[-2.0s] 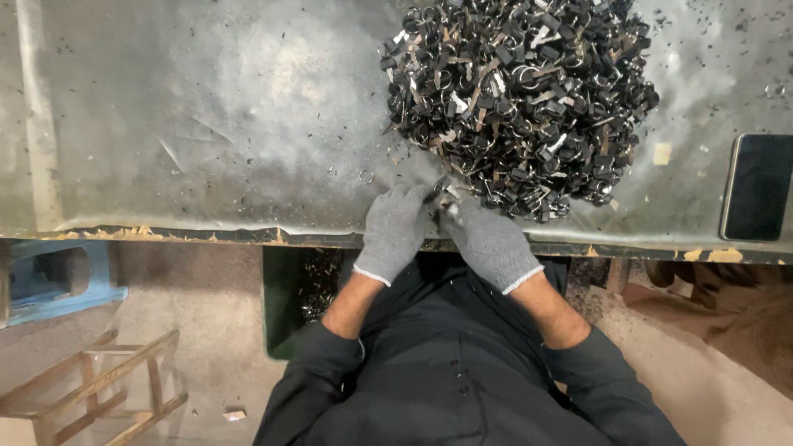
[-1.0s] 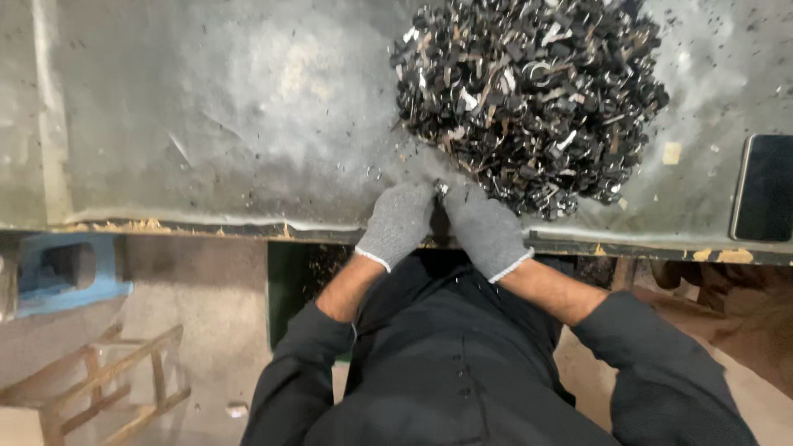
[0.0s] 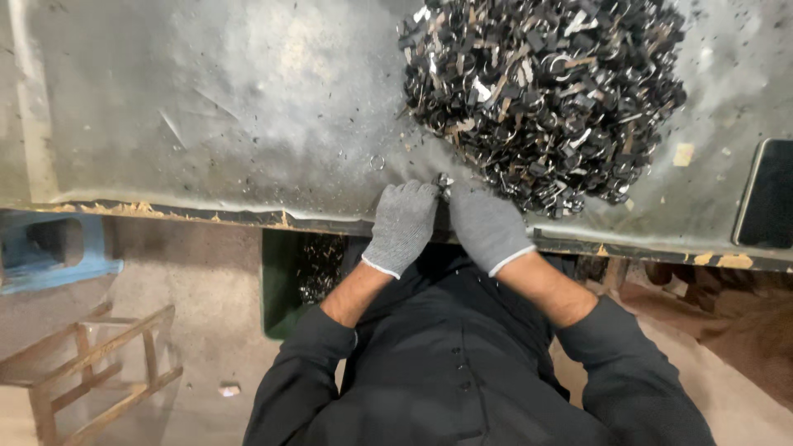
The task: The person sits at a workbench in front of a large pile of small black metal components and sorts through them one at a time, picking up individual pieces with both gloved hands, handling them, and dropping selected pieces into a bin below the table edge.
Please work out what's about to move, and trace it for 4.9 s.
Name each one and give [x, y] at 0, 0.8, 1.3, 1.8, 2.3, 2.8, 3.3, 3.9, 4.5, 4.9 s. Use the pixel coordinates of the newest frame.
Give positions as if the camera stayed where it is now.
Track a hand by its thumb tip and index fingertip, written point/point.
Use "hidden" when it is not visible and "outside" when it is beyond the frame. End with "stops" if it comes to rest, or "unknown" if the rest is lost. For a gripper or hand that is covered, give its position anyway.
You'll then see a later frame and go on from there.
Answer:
small metal pliers: [447, 190] [453, 187] [445, 204] [455, 199] [454, 214] [463, 212] [462, 217] [466, 199] [449, 193] [449, 194]
left hand: [427, 204]/[433, 192] [427, 205]/[432, 182] [430, 215]/[429, 209] [435, 212]/[431, 210] [437, 183]/[444, 170] [479, 173]/[471, 160] [471, 178]/[467, 166] [433, 198]/[436, 172] [428, 208]/[437, 188] [426, 200]/[437, 184]
right hand: [461, 202]/[464, 192] [443, 205]/[452, 192] [459, 213]/[464, 208] [454, 214]/[463, 196] [457, 229]/[467, 217] [466, 231]/[478, 191] [468, 237]/[476, 214] [462, 213]/[477, 185] [456, 201]/[463, 177] [454, 203]/[462, 175]

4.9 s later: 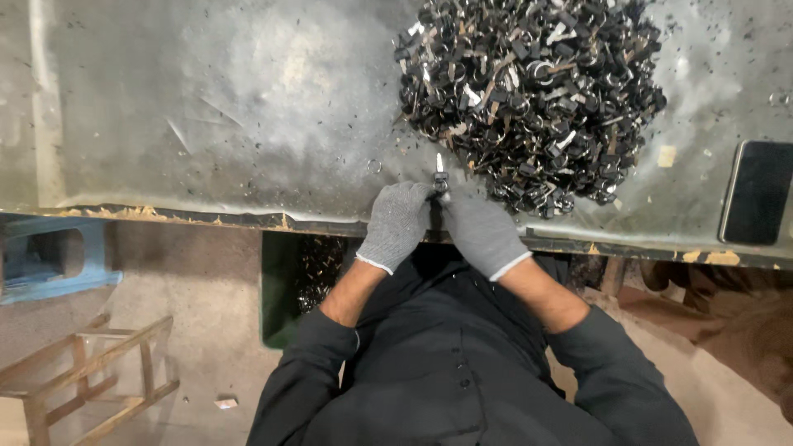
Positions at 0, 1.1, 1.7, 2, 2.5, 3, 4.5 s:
left hand: [422, 204]/[433, 188] [424, 211]/[426, 188] [429, 215]/[425, 210] [432, 219]/[427, 220] [446, 196]/[447, 186] [429, 207]/[427, 198] [427, 212]/[428, 206]
right hand: [449, 207]/[457, 180] [449, 209]/[463, 195] [440, 217]/[449, 213] [449, 222]/[456, 216] [447, 226]/[457, 215] [450, 209]/[458, 182] [449, 217]/[454, 210]

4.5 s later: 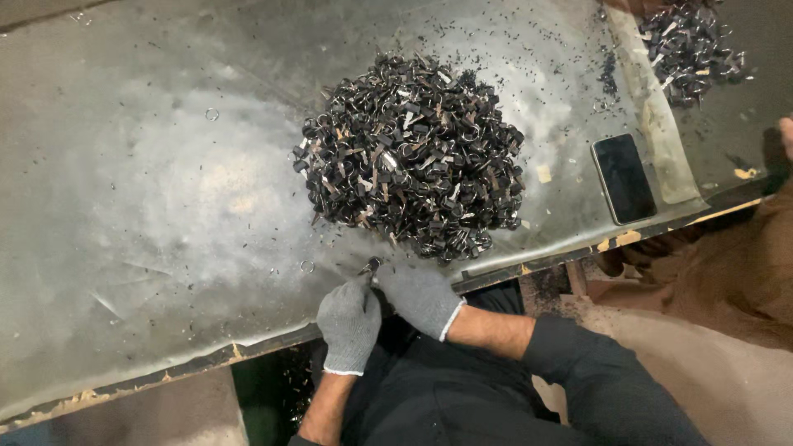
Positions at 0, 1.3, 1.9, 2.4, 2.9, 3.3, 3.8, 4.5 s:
small metal pliers: [375, 279] [384, 278] [409, 287] [401, 298] [399, 296] [399, 274] [381, 269] [391, 269]
left hand: [369, 289]/[368, 283] [349, 220]/[336, 212] [386, 306]/[385, 291] [379, 285]/[384, 263] [386, 260]/[386, 244] [375, 277]/[358, 258] [368, 279]/[367, 271] [370, 283]/[360, 270]
right hand: [390, 286]/[392, 278] [389, 291]/[384, 257] [404, 303]/[391, 269] [408, 311]/[407, 293] [404, 312]/[407, 288] [397, 288]/[399, 252] [396, 274]/[396, 267] [395, 280]/[395, 257]

